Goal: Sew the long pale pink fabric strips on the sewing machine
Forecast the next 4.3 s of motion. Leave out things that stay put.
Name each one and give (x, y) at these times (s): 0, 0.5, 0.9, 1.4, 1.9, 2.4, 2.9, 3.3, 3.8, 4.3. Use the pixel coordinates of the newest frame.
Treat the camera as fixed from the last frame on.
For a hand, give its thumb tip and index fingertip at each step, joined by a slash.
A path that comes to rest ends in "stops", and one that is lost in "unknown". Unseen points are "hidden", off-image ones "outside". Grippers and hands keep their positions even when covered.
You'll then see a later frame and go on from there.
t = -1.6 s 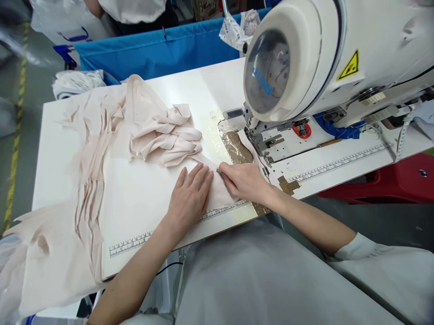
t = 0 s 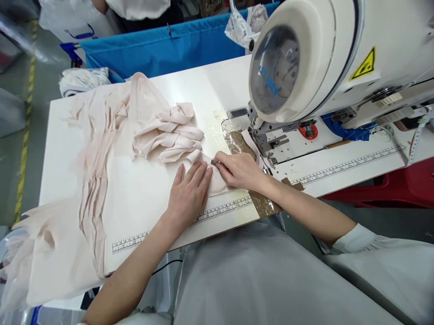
long pale pink fabric strip: (176, 140) (175, 141) (171, 136) stops
small metal hand tool: (214, 162) (221, 168) (209, 154) (202, 149) (200, 148) (211, 150) (211, 152) (222, 157) (206, 146) (200, 147)
left hand: (205, 185)/(213, 170) (205, 185)/(212, 170) (189, 167)/(196, 155) (199, 169)/(202, 155) (200, 169)/(202, 154) (199, 170)/(204, 155) (202, 172)/(209, 158) (199, 169)/(208, 158) (198, 167)/(201, 154) (198, 166)/(201, 154)
right hand: (218, 163)/(217, 164) (225, 168)/(225, 171) (213, 156)/(213, 157) (205, 149)/(204, 150) (204, 151)/(204, 152) (215, 150)/(213, 151) (214, 153)/(214, 155) (226, 157)/(226, 162) (210, 147)/(209, 148) (205, 148)/(204, 149)

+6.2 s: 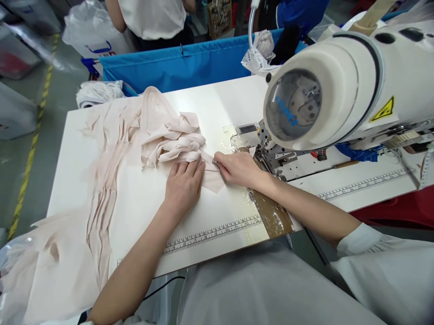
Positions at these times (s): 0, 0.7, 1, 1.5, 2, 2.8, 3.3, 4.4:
left hand: (201, 176)/(207, 164) (210, 180)/(213, 168) (210, 180)/(212, 167) (209, 180)/(213, 167) (209, 182)/(214, 167) (210, 182)/(214, 168) (211, 183)/(217, 169) (215, 182)/(218, 167)

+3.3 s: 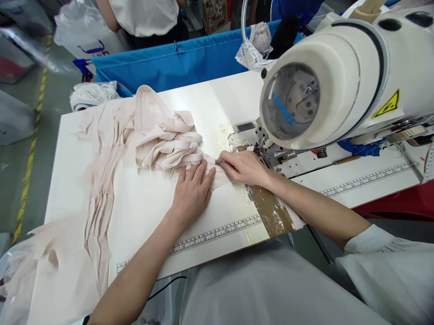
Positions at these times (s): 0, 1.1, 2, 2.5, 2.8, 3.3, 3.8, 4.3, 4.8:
small metal hand tool: (218, 162) (219, 164) (217, 162) (219, 161) (228, 164) (229, 155) (225, 158) (225, 158) (231, 161)
left hand: (209, 183)/(214, 169) (213, 182)/(215, 167) (216, 183)/(218, 168) (216, 183)/(219, 169) (216, 180)/(219, 167) (221, 178)/(222, 165) (224, 179)/(225, 164) stops
right hand: (223, 163)/(220, 164) (224, 166)/(222, 165) (221, 162)/(221, 164) (226, 164)/(224, 166) (234, 165)/(233, 167) (234, 157)/(228, 156) (230, 161)/(227, 161) (230, 161)/(228, 163) (238, 165)/(238, 169)

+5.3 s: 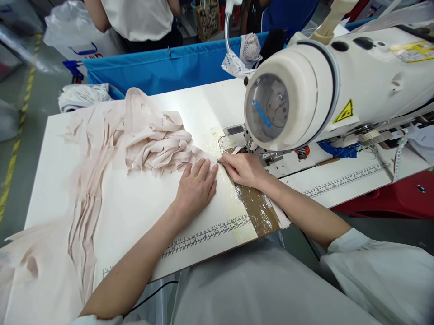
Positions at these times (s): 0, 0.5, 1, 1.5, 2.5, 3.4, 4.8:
left hand: (215, 180)/(217, 166) (215, 180)/(217, 166) (214, 180)/(217, 166) (204, 159)/(207, 154) (198, 163)/(197, 160) (209, 171)/(201, 170) (204, 171)/(203, 164)
right hand: (224, 163)/(223, 167) (228, 160)/(226, 164) (227, 165)/(227, 168) (267, 176)/(255, 178) (226, 173)/(219, 172) (226, 171)/(220, 173) (210, 216)/(207, 220)

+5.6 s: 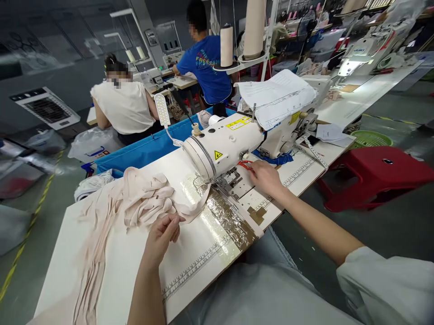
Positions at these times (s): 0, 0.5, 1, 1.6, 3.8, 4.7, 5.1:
long pale pink fabric strip: (151, 202) (150, 200) (151, 199) (149, 199) hidden (150, 221) (147, 221)
red and yellow scissors: (244, 165) (264, 178) (289, 194) (233, 207) (260, 179) stops
right hand: (251, 169)/(250, 170) (249, 162)/(250, 160) (294, 194)/(290, 196) (233, 210)/(242, 201) (290, 175)/(287, 172) (173, 251)/(173, 252) (175, 247)/(176, 245)

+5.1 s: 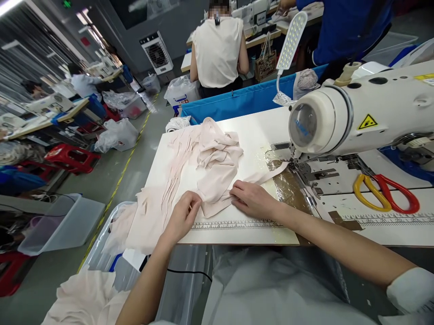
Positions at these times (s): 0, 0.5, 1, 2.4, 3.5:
long pale pink fabric strip: (219, 167) (220, 165) (226, 164) (235, 167) (224, 175)
left hand: (199, 201)/(199, 207) (176, 185)/(174, 186) (94, 208)/(86, 220) (83, 166)/(76, 175) (217, 195)/(219, 199)
right hand: (233, 199)/(233, 199) (240, 187)/(241, 191) (248, 179)/(245, 182) (284, 201)/(272, 198) (219, 168)/(219, 173)

